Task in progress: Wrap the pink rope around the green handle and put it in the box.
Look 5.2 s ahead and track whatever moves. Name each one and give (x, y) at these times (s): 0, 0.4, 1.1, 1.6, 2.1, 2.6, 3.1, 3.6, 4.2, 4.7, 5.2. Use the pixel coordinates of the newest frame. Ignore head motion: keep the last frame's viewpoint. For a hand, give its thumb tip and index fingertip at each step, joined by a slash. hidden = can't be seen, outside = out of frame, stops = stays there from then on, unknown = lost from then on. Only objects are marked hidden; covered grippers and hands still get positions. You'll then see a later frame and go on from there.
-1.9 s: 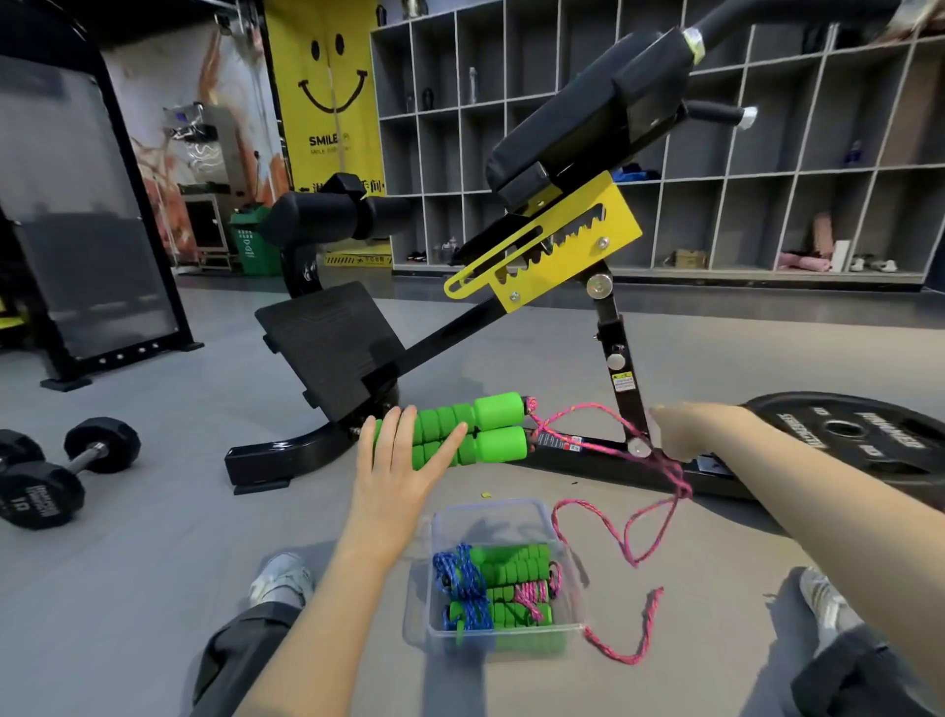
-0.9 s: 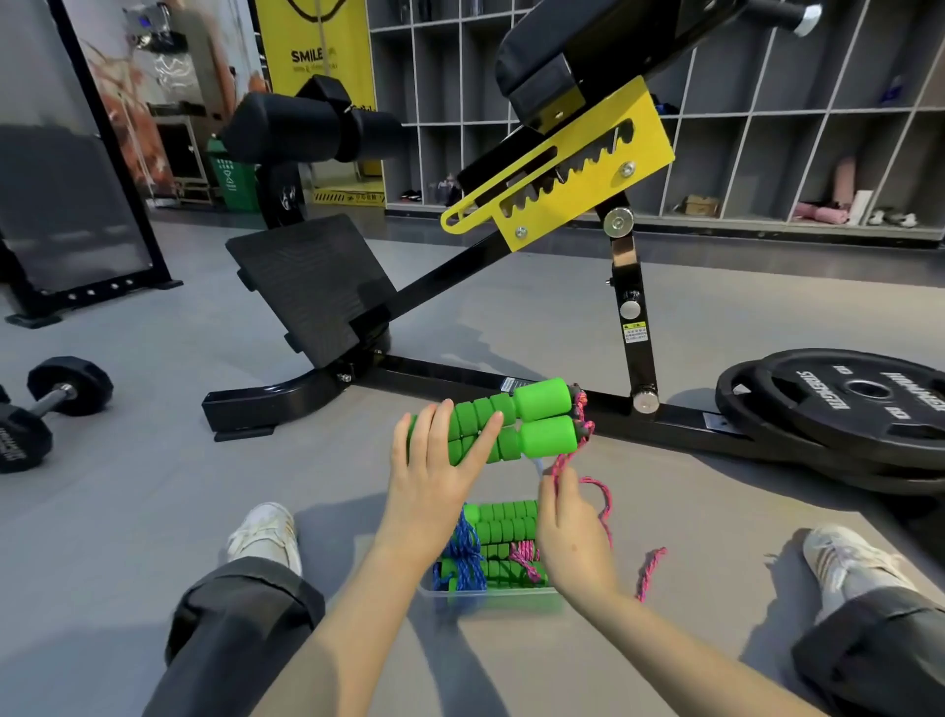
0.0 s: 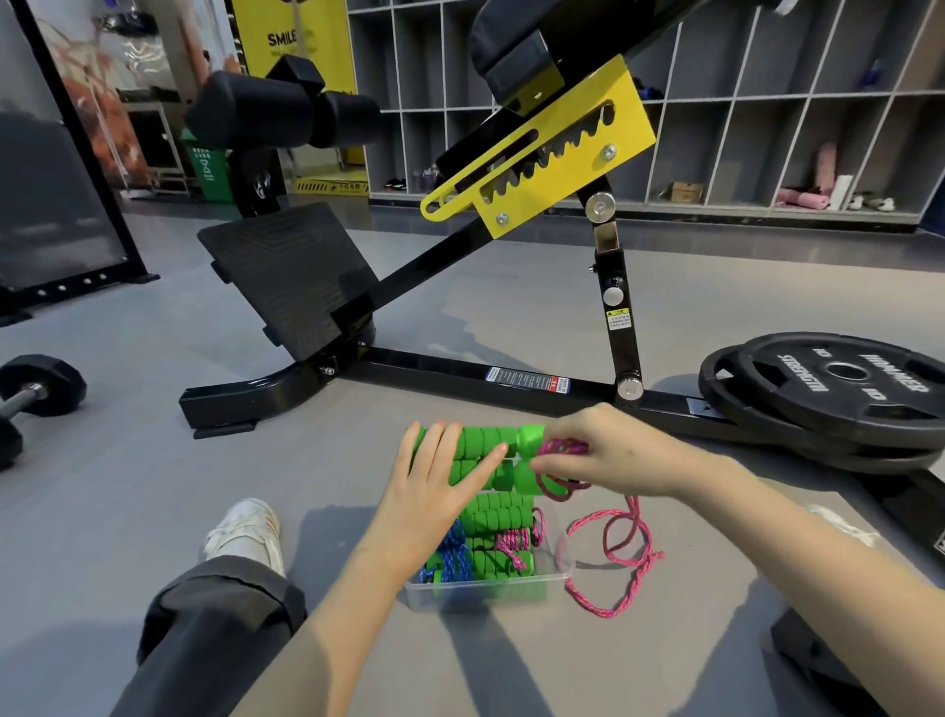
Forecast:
pink jump rope with green handles: (499, 458) (537, 472) (504, 427) (482, 437) (513, 446) (540, 449) (478, 398) (458, 418) (498, 455) (537, 450) (501, 415)
left hand: (411, 479)/(490, 428) (446, 460)/(516, 435) (414, 450)/(484, 399) (411, 456)/(463, 409) (433, 445)/(487, 412) (458, 441)/(504, 412) (408, 425)/(440, 375) (389, 446)/(421, 395) (428, 463)/(474, 424) (448, 452)/(502, 410) (416, 444)/(461, 383)
right hand: (524, 459)/(553, 466) (553, 389)/(577, 419) (561, 465)/(537, 490) (552, 521)/(562, 527) (588, 391)/(582, 410) (568, 391)/(564, 406) (535, 466)/(539, 504) (549, 484)/(559, 510) (565, 358)/(563, 394) (592, 363)/(588, 396) (569, 448)/(549, 485)

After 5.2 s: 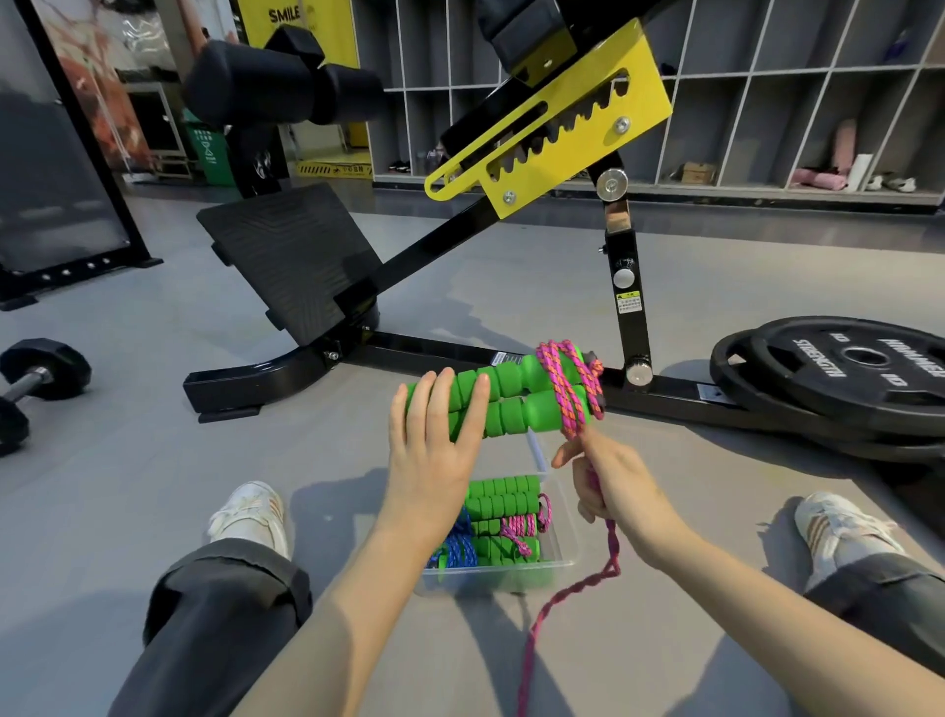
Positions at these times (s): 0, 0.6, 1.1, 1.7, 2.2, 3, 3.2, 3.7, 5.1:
pink jump rope with green handles: (508, 399) (438, 397) (417, 409) (507, 441) (542, 431) (488, 409) (485, 417) (521, 438) (507, 409)
left hand: (420, 429)/(466, 366) (383, 441)/(399, 382) (378, 466)/(382, 399) (427, 458)/(482, 407) (461, 423)/(497, 383) (413, 436)/(444, 382) (413, 452)/(445, 388) (437, 451)/(487, 400) (434, 442)/(465, 381)
right hand: (578, 433)/(557, 471) (529, 492)/(571, 513) (554, 484)/(574, 504) (564, 295)/(558, 333) (591, 355)/(580, 383) (546, 464)/(560, 489) (562, 451)/(590, 482) (584, 343)/(591, 353) (547, 472)/(544, 478)

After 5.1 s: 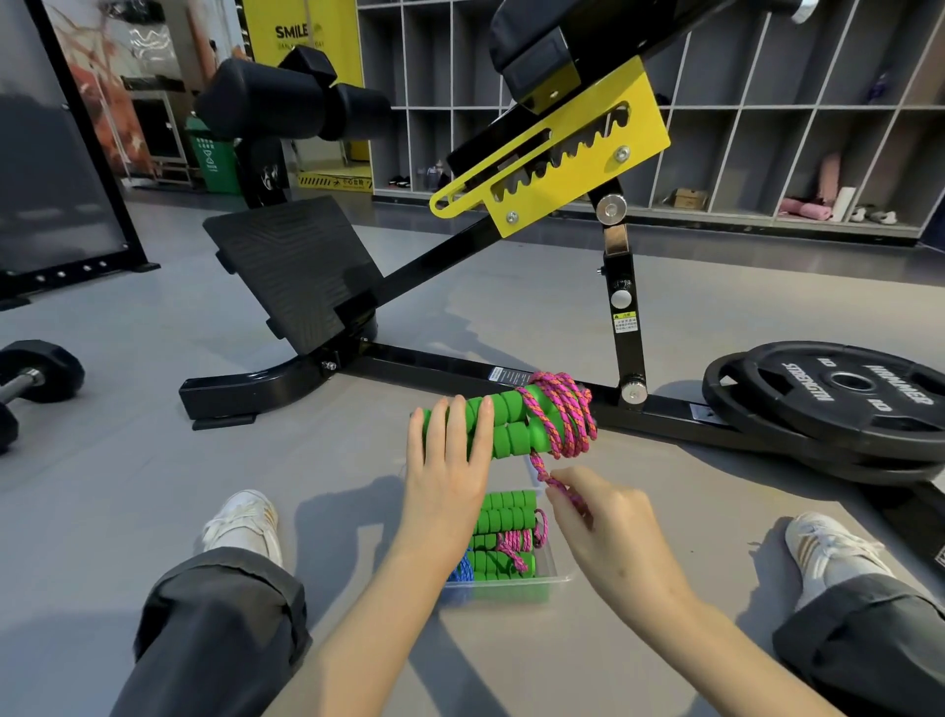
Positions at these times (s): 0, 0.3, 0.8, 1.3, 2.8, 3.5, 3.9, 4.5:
pink jump rope with green handles: (512, 423) (515, 421) (531, 425) (532, 424) (528, 422) (529, 433) (526, 427) (494, 489)
left hand: (439, 453)/(471, 395) (445, 444)/(474, 399) (455, 449)/(492, 402) (459, 449)/(495, 402) (450, 450)/(486, 398) (464, 457)/(492, 413) (464, 452)/(489, 406) (429, 515)/(467, 468)
right hand: (550, 486)/(547, 492) (559, 451)/(563, 451) (588, 393)/(596, 380) (578, 394)/(604, 411) (576, 405)/(582, 398) (573, 421)/(592, 420) (558, 442)/(585, 413) (534, 507)/(536, 492)

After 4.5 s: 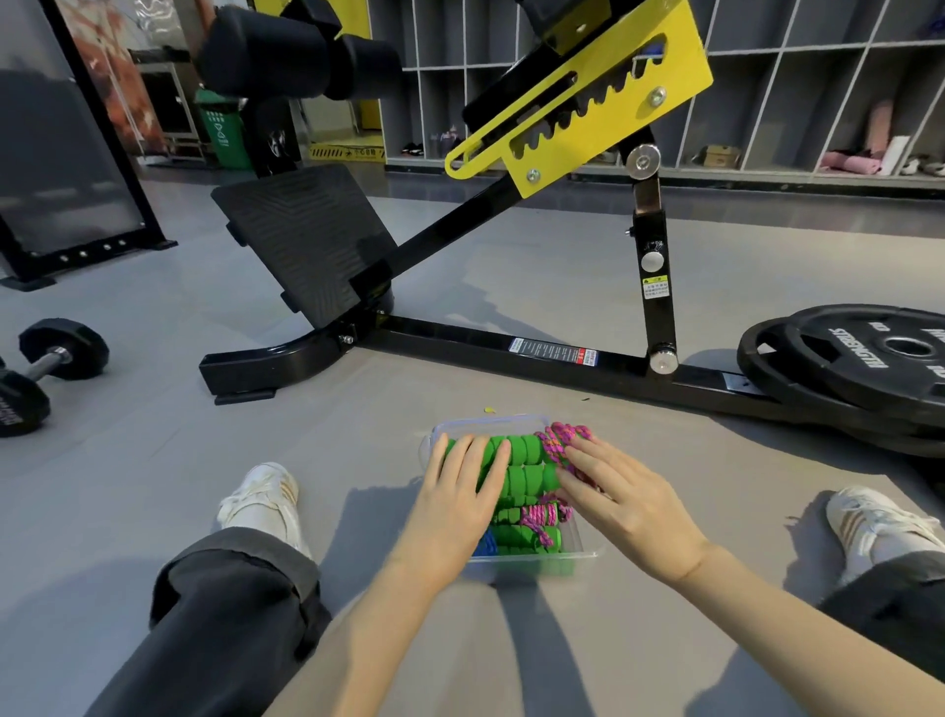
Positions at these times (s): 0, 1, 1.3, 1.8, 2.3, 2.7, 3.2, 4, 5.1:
pink jump rope with green handles: (520, 464) (518, 529) (515, 532) (513, 544) (517, 610) (523, 609) (527, 615) stops
left hand: (451, 491)/(490, 442) (482, 576)/(501, 533) (497, 567)/(498, 532) (492, 567)/(499, 546) (505, 647)/(485, 602) (520, 620)/(489, 613) (518, 625)/(485, 614) (513, 557)/(472, 540) (513, 534)/(487, 530)
right hand: (563, 483)/(564, 467) (557, 543)/(551, 527) (545, 571)/(543, 523) (553, 599)/(535, 519) (561, 676)/(557, 557) (543, 613)/(559, 576) (569, 585)/(564, 571) (531, 560)/(541, 536) (542, 546)/(533, 509)

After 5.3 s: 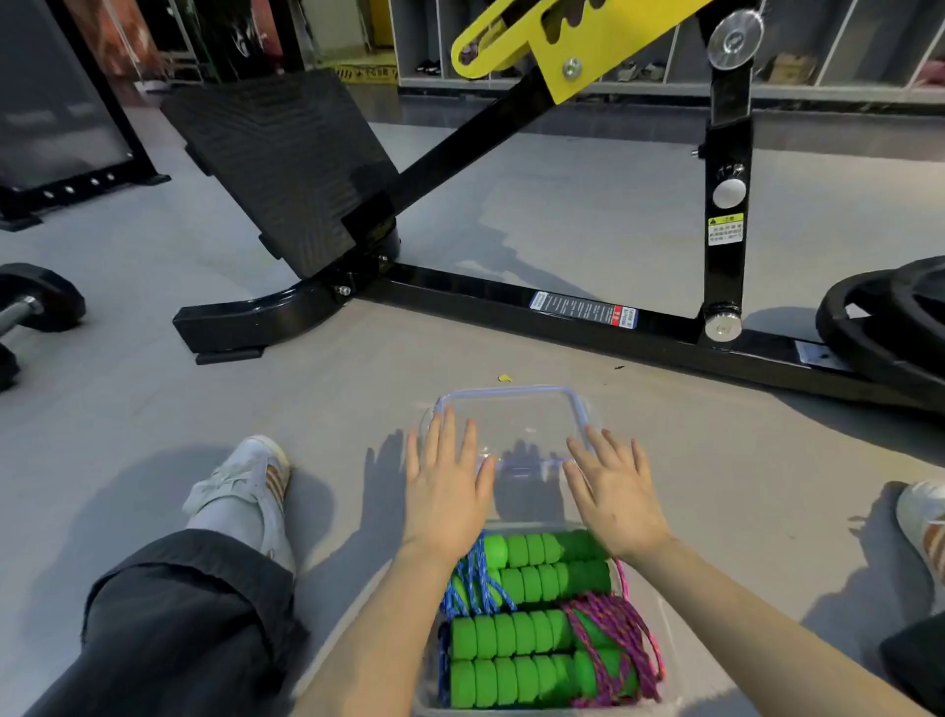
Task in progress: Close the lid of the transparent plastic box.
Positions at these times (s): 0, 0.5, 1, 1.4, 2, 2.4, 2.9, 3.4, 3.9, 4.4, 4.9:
clear plastic lid with blue rim: (511, 430) (513, 428) (518, 408) (536, 476) (539, 595) (537, 598) (534, 613) stops
left hand: (494, 447)/(471, 419) (430, 428)/(403, 419) (416, 413)/(408, 410) (397, 477)/(392, 476) (395, 606)/(385, 606) (392, 611)/(382, 611) (503, 633)/(471, 534) (503, 634)/(471, 538) (490, 610)/(473, 579) (498, 657)/(482, 618) (496, 705)/(473, 609)
right hand: (565, 455)/(567, 429) (597, 425)/(605, 418) (617, 402)/(620, 407) (679, 470)/(674, 473) (682, 598)/(677, 604) (679, 598)/(676, 608) (596, 613)/(618, 524) (586, 611)/(606, 538) (600, 596)/(606, 568) (597, 662)/(598, 598) (599, 700)/(602, 591)

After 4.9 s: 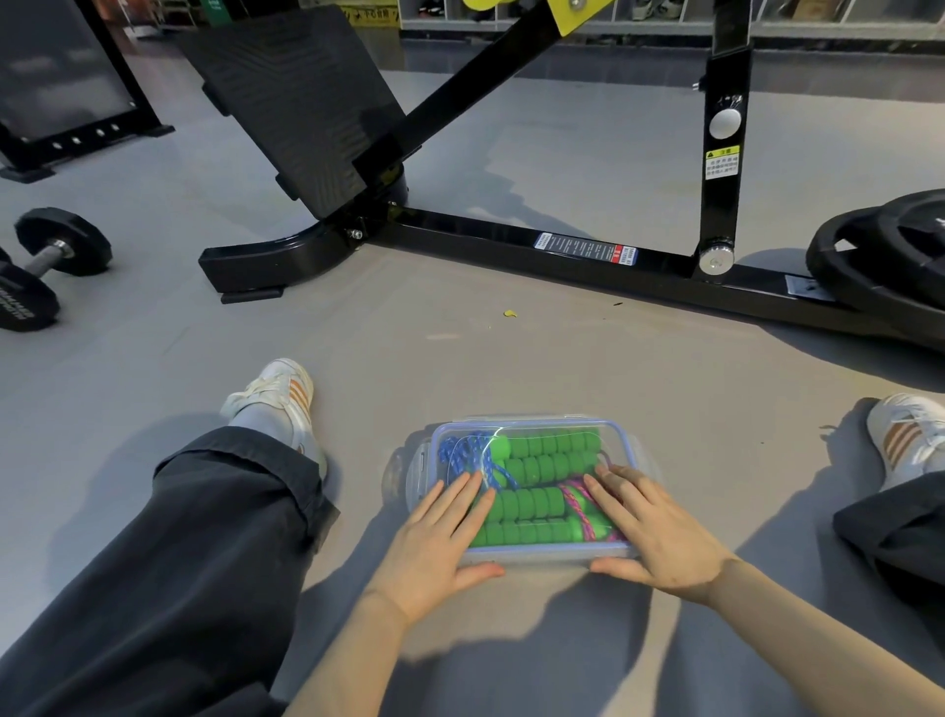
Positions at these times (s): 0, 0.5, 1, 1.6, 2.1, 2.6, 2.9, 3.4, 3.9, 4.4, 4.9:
pink jump rope with green handles: (537, 516) (537, 516) (537, 516) (527, 490) (529, 484) (539, 483) (539, 490) (539, 490) (539, 454) (535, 446) (554, 455)
clear plastic lid with blue rim: (532, 486) (533, 486) (532, 467) (538, 467) (546, 465) (566, 482) (566, 483) (565, 480) (571, 462) (564, 454) (570, 490)
transparent plastic box: (532, 501) (532, 501) (532, 501) (534, 479) (539, 477) (557, 490) (557, 490) (558, 488) (564, 469) (558, 463) (564, 500)
left hand: (501, 551)/(482, 487) (502, 556)/(487, 485) (503, 522)/(488, 470) (501, 524)/(488, 494) (555, 478)/(484, 430) (561, 544)/(545, 521) (570, 585)/(530, 517) (565, 580)/(551, 511) (526, 543)/(528, 492) (609, 518)/(562, 502) (549, 523)/(552, 463)
right hand: (585, 547)/(592, 473) (588, 552)/(589, 476) (581, 527)/(585, 462) (591, 526)/(582, 493) (591, 512)/(586, 467) (612, 581)/(606, 521) (604, 585)/(606, 520) (605, 576)/(606, 505) (573, 547)/(588, 507) (650, 517)/(616, 491) (615, 499)/(593, 455)

